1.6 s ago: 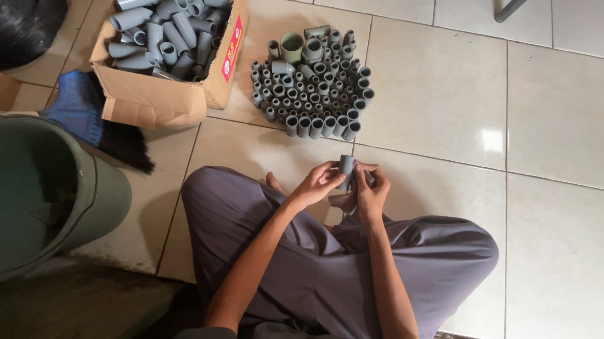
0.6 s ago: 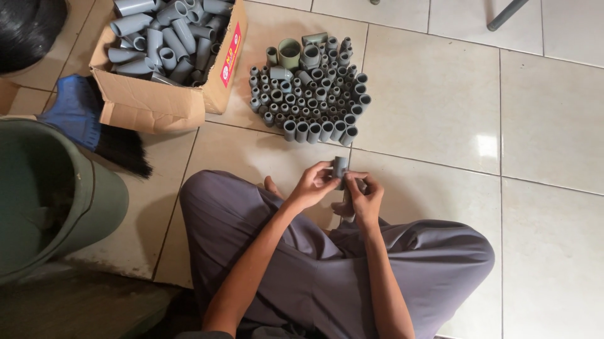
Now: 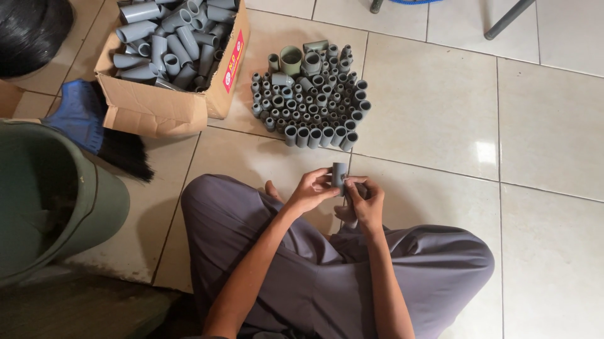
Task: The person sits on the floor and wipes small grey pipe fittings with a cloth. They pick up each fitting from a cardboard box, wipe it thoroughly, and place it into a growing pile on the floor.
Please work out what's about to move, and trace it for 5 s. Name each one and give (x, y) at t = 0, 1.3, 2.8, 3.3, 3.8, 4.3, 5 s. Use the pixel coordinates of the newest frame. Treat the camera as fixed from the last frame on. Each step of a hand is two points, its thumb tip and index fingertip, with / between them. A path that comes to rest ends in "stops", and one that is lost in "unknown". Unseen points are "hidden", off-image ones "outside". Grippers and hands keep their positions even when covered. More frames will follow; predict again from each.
left hand: (342, 192)/(340, 171) (338, 183)/(335, 173) (339, 189)/(335, 170) (345, 192)/(344, 164) (334, 181)/(334, 161) stops

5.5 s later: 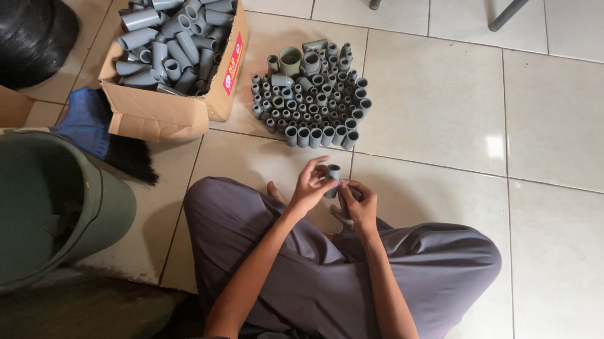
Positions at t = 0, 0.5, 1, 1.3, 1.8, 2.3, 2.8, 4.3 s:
short grey pipe fitting: (332, 181) (338, 189) (357, 146) (380, 126) (365, 128) hidden hidden (363, 133)
left hand: (338, 182)/(329, 158) (339, 181)/(343, 168) (356, 142)/(352, 132) (382, 133)/(392, 116) (363, 134)/(368, 124) (364, 141)/(375, 127) (364, 140)/(371, 132) (338, 195)/(347, 200)
right hand: (343, 181)/(342, 182) (338, 187)/(336, 188) (328, 197)/(326, 194) (327, 196)/(326, 192) (327, 196)/(325, 193) (327, 195)/(325, 192) (328, 196)/(325, 192) (335, 195)/(328, 189)

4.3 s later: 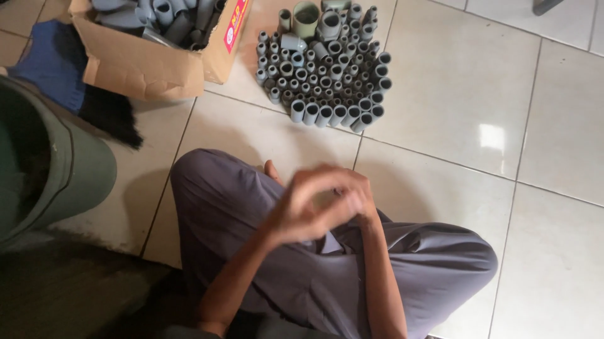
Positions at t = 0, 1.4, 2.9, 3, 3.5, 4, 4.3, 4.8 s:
short grey pipe fitting: hidden hidden (354, 177) (354, 173) (341, 176) (340, 164) (344, 162) (350, 171)
small greyish wiping cloth: hidden (338, 192) (369, 187) (366, 188) (347, 200) (348, 201) (347, 204) (356, 197)
left hand: (357, 194)/(367, 200) outside (359, 158)/(367, 151) (356, 152)/(366, 147) (341, 159)/(332, 157) (344, 162)/(339, 150) (337, 158)/(330, 149) (360, 183)/(350, 168)
right hand: (338, 178)/(331, 171) (324, 198)/(340, 163) (367, 167)/(369, 167) (365, 169)/(366, 170) (353, 172)/(354, 169) (347, 176)/(350, 174) (349, 175)/(351, 175) (363, 171)/(364, 171)

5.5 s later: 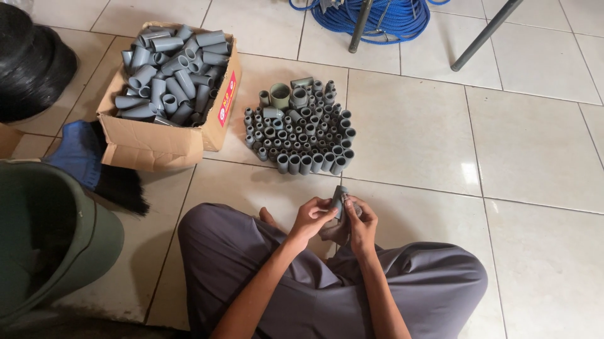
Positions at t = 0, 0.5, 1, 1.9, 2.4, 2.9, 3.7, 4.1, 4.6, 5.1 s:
small greyish wiping cloth: (338, 229) (336, 229) (338, 227) (340, 227) (340, 230) (344, 221) (346, 225) (340, 231) (344, 222) (348, 217)
left hand: (339, 208)/(332, 204) (337, 203)/(334, 200) (342, 210)/(336, 202) (336, 209)/(330, 195) (334, 200)/(334, 193) (334, 202)/(329, 189) (339, 209)/(336, 196) (331, 202)/(339, 190) (335, 204)/(330, 190) (334, 204)/(331, 188)

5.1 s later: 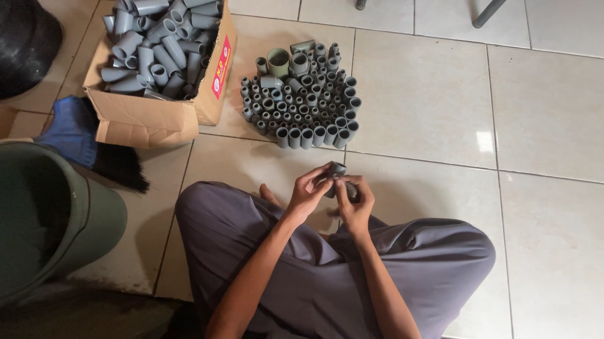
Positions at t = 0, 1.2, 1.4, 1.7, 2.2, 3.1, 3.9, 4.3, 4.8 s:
left hand: (334, 181)/(331, 164) (329, 172)/(330, 161) (331, 172)/(334, 163) (332, 173)/(335, 165) (335, 175)/(334, 168) (340, 181)/(339, 171) (336, 182)/(331, 166) (339, 175)/(343, 171) (338, 187)/(335, 166)
right hand: (338, 181)/(340, 180) (334, 176)/(336, 176) (335, 179)/(337, 180) (337, 177)/(338, 178) (349, 171)/(348, 170) (347, 172)/(347, 172) (344, 175)/(345, 173) (350, 167)/(351, 166) (351, 173)/(351, 174)

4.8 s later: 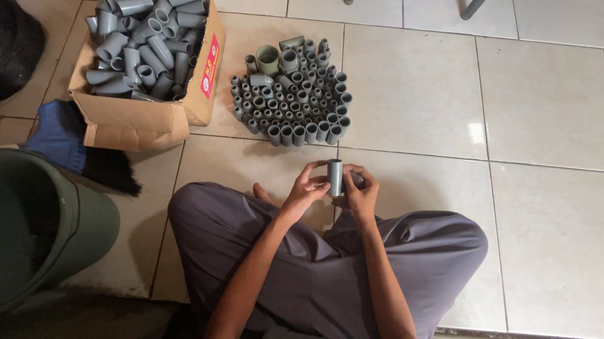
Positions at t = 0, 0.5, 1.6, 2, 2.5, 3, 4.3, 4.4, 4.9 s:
short grey pipe fitting: (335, 178) (333, 172) (331, 174) (328, 176) (319, 165) stops
small greyish wiping cloth: (344, 198) (338, 199) (351, 186) (353, 197) (346, 201) (335, 206) (310, 216) stops
left hand: (330, 184)/(326, 163) (329, 177)/(328, 164) (332, 177)/(335, 164) (335, 184)/(335, 164) (322, 170)/(308, 150) (325, 172)/(309, 147) (324, 174)/(303, 153) (324, 175)/(305, 152) (329, 179)/(306, 156)
right hand: (342, 169)/(343, 170) (346, 165)/(343, 164) (342, 165)/(343, 166) (350, 170)/(350, 171) (332, 183)/(335, 180) (331, 179)/(333, 180) (316, 194)/(315, 182) (313, 195)/(311, 191) (315, 191)/(315, 192)

